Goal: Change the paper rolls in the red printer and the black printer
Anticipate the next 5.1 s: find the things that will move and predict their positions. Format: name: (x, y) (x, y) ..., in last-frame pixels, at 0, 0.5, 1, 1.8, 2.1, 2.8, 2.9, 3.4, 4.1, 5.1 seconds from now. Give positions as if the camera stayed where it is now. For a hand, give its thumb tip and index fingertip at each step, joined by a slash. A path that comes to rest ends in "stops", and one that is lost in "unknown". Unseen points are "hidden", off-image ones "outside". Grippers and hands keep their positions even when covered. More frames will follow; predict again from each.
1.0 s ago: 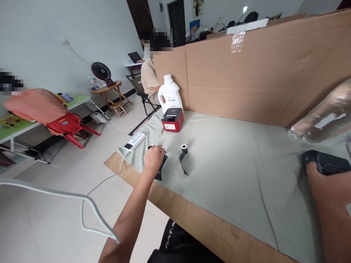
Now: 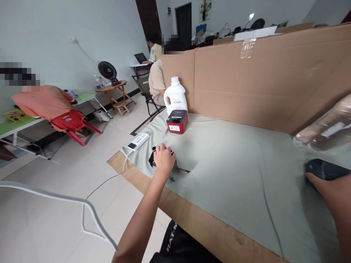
black portable printer: (326, 171) (222, 157) (218, 160) (220, 163) (220, 162) (220, 162) (220, 162) (220, 162) (217, 158) (217, 158)
black paper roll with white core: hidden hidden hidden hidden hidden hidden hidden hidden (223, 157) (175, 138)
left hand: (173, 152)/(171, 149) (212, 161)/(218, 150) (207, 159)/(214, 150) (203, 161)/(213, 156) (204, 161)/(214, 156) (205, 164)/(210, 151) (204, 164)/(210, 153) (203, 160)/(210, 152) (204, 160)/(210, 150) unknown
right hand: (312, 166)/outside (216, 157)/(228, 150) (210, 159)/(223, 152) (229, 149)/(223, 151) (232, 149)/(235, 146) (233, 151)/(235, 147) (232, 152)/(234, 146) (229, 159)/(226, 148) (226, 157)/(227, 156) (173, 141)/(174, 137)

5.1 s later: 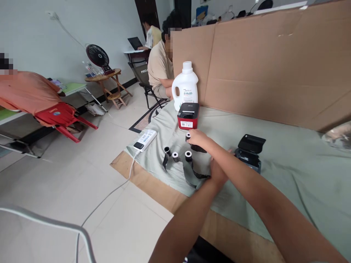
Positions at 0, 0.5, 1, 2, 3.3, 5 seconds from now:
black portable printer: (248, 156) (248, 156) (248, 156) (256, 164) (255, 163) outside
black paper roll with dark core: (167, 151) (167, 153) (251, 142) (249, 162) (248, 159) hidden
right hand: (188, 141)/(188, 136) (163, 151)/(167, 148) (258, 144)/(249, 139) (268, 144)/(266, 138) (262, 143)/(261, 135) outside

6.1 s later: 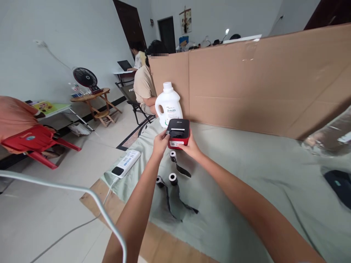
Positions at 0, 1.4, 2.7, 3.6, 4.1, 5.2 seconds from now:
red printer with black lid: (179, 134) (237, 177) (239, 177) (235, 180) (236, 171) hidden
black paper roll with white core: (160, 181) (160, 181) (160, 181) (160, 181) (160, 181) (238, 159)
black paper roll with white core: hidden hidden (238, 175) (234, 157) (145, 146) (154, 158)
left hand: (169, 133)/(168, 128) (224, 186)/(215, 169) (220, 183)/(225, 174) (221, 183)/(227, 177) (225, 182)/(226, 173) unknown
right hand: (175, 142)/(184, 125) (232, 195)/(261, 174) (264, 193)/(252, 182) (235, 158)/(228, 152) (143, 145)/(147, 142) (245, 164)/(242, 159)

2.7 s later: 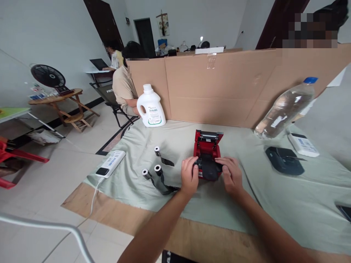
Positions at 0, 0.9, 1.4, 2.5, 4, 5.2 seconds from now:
black paper roll with white core: (146, 174) (146, 174) (146, 174) (205, 144) (207, 159) hidden
black paper roll with white core: (207, 156) (202, 143) (130, 144) (139, 154) stops
right hand: (223, 166)/(216, 159) (203, 143)/(199, 140) (128, 143)/(131, 140) (208, 145)/(208, 143) (221, 137)/(217, 140) (213, 172)/(218, 151)

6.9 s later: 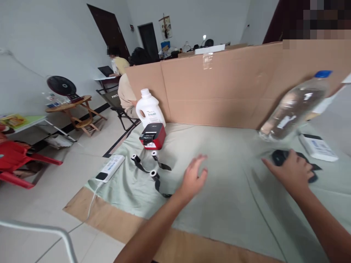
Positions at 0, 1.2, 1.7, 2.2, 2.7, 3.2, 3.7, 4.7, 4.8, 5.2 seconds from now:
black portable printer: (293, 164) (211, 161) (207, 163) (207, 164) (206, 161) (207, 165) stops
left hand: (203, 167)/(206, 157) (201, 175)/(201, 159) unknown
right hand: (260, 156)/(283, 145) (202, 161)/(229, 149) (198, 164)/(223, 154) (208, 159)/(214, 148) (216, 154)/(214, 147) (218, 154)/(212, 150) (226, 165)/(222, 157) (218, 149)/(211, 146) (217, 151)/(210, 147) (220, 154)/(212, 150)

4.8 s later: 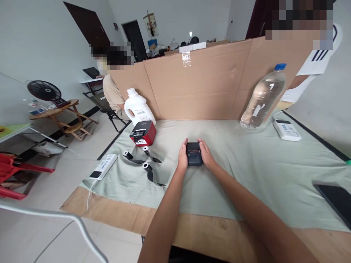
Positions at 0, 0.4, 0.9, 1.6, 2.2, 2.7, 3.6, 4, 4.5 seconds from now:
left hand: (183, 143)/(186, 137) (185, 147)/(186, 142) (183, 150)/(186, 148) (182, 151)/(186, 149) (183, 151)/(187, 149) (184, 151)/(187, 149) (183, 151)/(187, 149) (180, 149)/(187, 149) (180, 148)/(187, 148)
right hand: (201, 140)/(196, 137) (203, 142)/(198, 139) (202, 142)/(198, 140) (200, 143)/(199, 138) (200, 143)/(199, 138) (200, 143)/(199, 138) (200, 143)/(199, 138) (202, 147)/(197, 141) (201, 142)/(197, 138)

